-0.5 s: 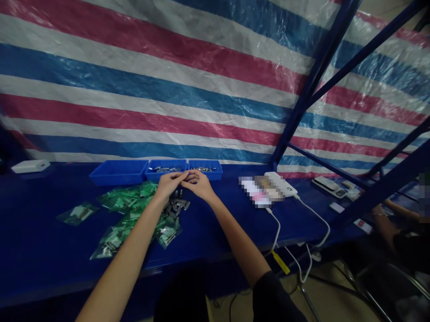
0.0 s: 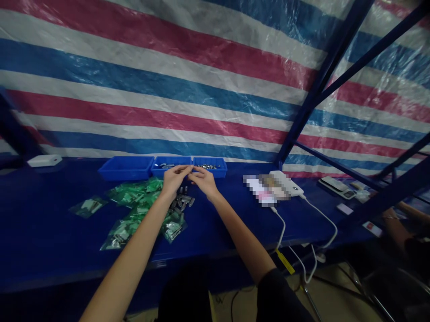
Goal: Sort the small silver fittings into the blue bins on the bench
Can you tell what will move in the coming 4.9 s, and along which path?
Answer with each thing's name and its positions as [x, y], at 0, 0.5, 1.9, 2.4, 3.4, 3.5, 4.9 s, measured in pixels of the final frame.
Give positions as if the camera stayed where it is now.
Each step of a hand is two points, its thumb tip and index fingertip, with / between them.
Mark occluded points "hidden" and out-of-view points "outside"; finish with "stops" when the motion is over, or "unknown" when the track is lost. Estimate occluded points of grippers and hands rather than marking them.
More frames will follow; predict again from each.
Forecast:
small silver fitting: hidden hidden hidden [192, 169] [177, 170] [177, 170] hidden
left hand: [194, 166]/[191, 166] [194, 170]/[195, 173] [191, 169]/[186, 171] [194, 166]/[193, 177] [174, 163]/[176, 166] [174, 164]/[176, 166] [193, 165]/[190, 168]
right hand: [187, 174]/[190, 168] [193, 170]/[192, 169] [190, 185]/[189, 179] [194, 168]/[195, 163] [186, 188]/[186, 185] [184, 191]/[184, 187] [191, 173]/[190, 169]

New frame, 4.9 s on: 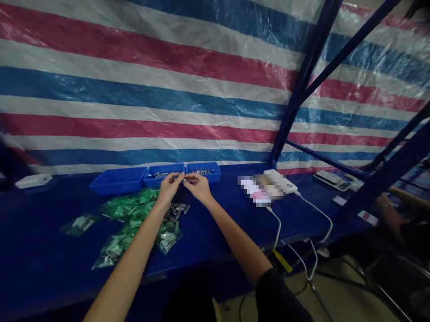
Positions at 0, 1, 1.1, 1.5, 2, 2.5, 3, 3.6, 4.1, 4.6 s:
small silver fitting: [183, 177] [171, 177] hidden hidden hidden hidden hidden hidden hidden hidden
left hand: [185, 173]/[183, 176] [169, 174]/[167, 171] [172, 175]/[169, 172] [172, 191]/[169, 191] [179, 195]/[182, 191] [185, 193]/[183, 195] [186, 182]/[183, 180] [168, 196]/[168, 191] [148, 193]/[150, 187] [160, 201]/[159, 200]
right hand: [183, 181]/[182, 177] [186, 188]/[181, 185] [186, 189]/[180, 188] [186, 188]/[180, 188] [188, 186]/[184, 183] [188, 187]/[184, 184] [184, 179]/[182, 182] [186, 183]/[185, 186] [174, 192]/[172, 185] [179, 191]/[176, 188]

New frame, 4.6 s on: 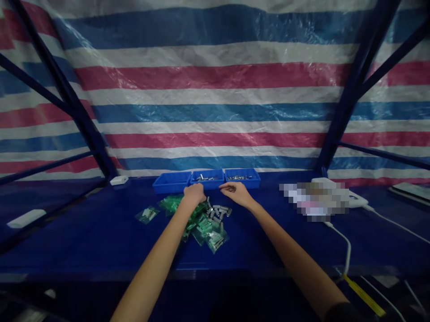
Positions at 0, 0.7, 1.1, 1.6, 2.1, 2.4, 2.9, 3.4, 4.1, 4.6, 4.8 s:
left hand: [206, 199]/[204, 198] [204, 198]/[207, 198] [206, 197]/[206, 193] [201, 200]/[207, 194] [201, 197]/[203, 195] [208, 188]/[210, 186] [222, 181]/[221, 181] [189, 186]/[187, 184] [209, 189]/[211, 187] [210, 196]/[216, 195] [213, 192]/[219, 187]
right hand: [222, 191]/[219, 188] [219, 192]/[215, 190] [221, 190]/[216, 189] [221, 194]/[216, 192] [225, 191]/[221, 189] [225, 188]/[222, 183] [222, 180]/[219, 183] [224, 183]/[224, 185] [214, 200]/[209, 195] [218, 200]/[217, 198] [221, 198]/[220, 196]

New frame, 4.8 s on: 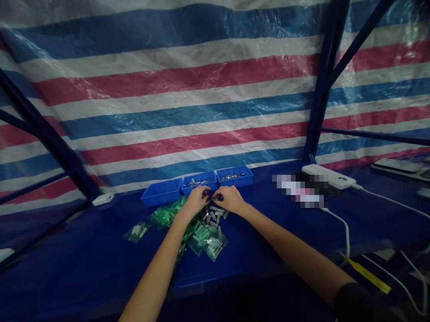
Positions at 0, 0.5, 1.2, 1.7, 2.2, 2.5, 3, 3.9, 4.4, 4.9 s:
small silver fitting: hidden [211, 183] [212, 180] [217, 182] [213, 185] [199, 182] hidden hidden hidden hidden
small silver fitting: hidden hidden hidden hidden hidden hidden hidden [218, 184] [215, 183] [195, 182]
left hand: [207, 196]/[212, 190] [213, 180]/[212, 192] [214, 179]/[211, 187] [218, 185]/[218, 182] [214, 184]/[214, 184] [199, 177]/[197, 177] [204, 179]/[197, 174] [221, 180]/[215, 189] [218, 181]/[220, 193] [194, 179]/[194, 180]
right hand: [215, 201]/[214, 199] [214, 184]/[214, 175] [272, 164]/[285, 159] [219, 181]/[216, 185] [214, 188]/[214, 184] [216, 210]/[217, 203] [223, 214]/[218, 205] [217, 189]/[215, 185] [216, 185]/[216, 183] [224, 205]/[219, 201]

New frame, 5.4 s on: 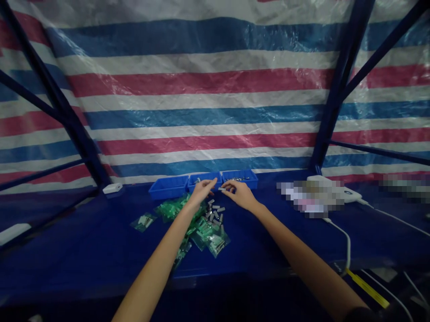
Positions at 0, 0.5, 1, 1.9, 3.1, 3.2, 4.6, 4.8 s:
small silver fitting: [221, 189] [220, 182] [208, 181] hidden hidden hidden hidden hidden
small silver fitting: hidden hidden hidden [221, 186] [207, 182] hidden hidden hidden
left hand: [217, 179]/[216, 184] [223, 179]/[227, 194] [210, 177]/[209, 178] [223, 182]/[221, 189] [205, 176]/[206, 178] [205, 175]/[206, 177] [222, 179]/[222, 189] [213, 177]/[212, 181]
right hand: [223, 192]/[221, 188] [222, 184]/[221, 183] [219, 201]/[220, 194] [221, 190]/[221, 187] [214, 210]/[208, 204] [215, 210]/[208, 204] [222, 183]/[219, 181] [220, 195]/[216, 187]

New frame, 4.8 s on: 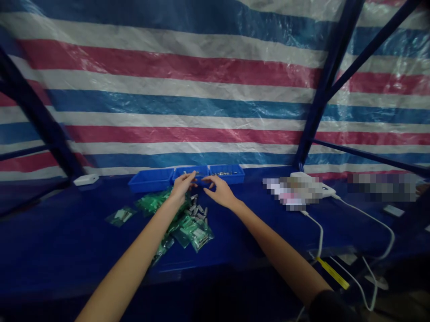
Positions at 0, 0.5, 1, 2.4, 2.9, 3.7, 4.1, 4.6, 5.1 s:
small silver fitting: [196, 174] [185, 173] hidden hidden hidden hidden hidden hidden hidden
small silver fitting: hidden hidden hidden [203, 178] [191, 178] hidden hidden hidden hidden
small silver fitting: hidden hidden hidden hidden hidden [205, 175] [206, 175] [188, 174] hidden
left hand: [198, 170]/[197, 176] [186, 168]/[186, 169] [204, 184]/[207, 181] [201, 175]/[203, 179] [189, 174]/[188, 172] [201, 172]/[197, 179] [207, 174]/[210, 185] [190, 169]/[188, 170] [190, 169]/[190, 170]
right hand: [205, 190]/[201, 181] [198, 205]/[192, 201] [198, 204]/[194, 199] [206, 181]/[204, 176] [197, 201]/[189, 198] [208, 178]/[204, 175] [207, 175]/[207, 169] [197, 204]/[194, 197] [204, 230]/[192, 211]

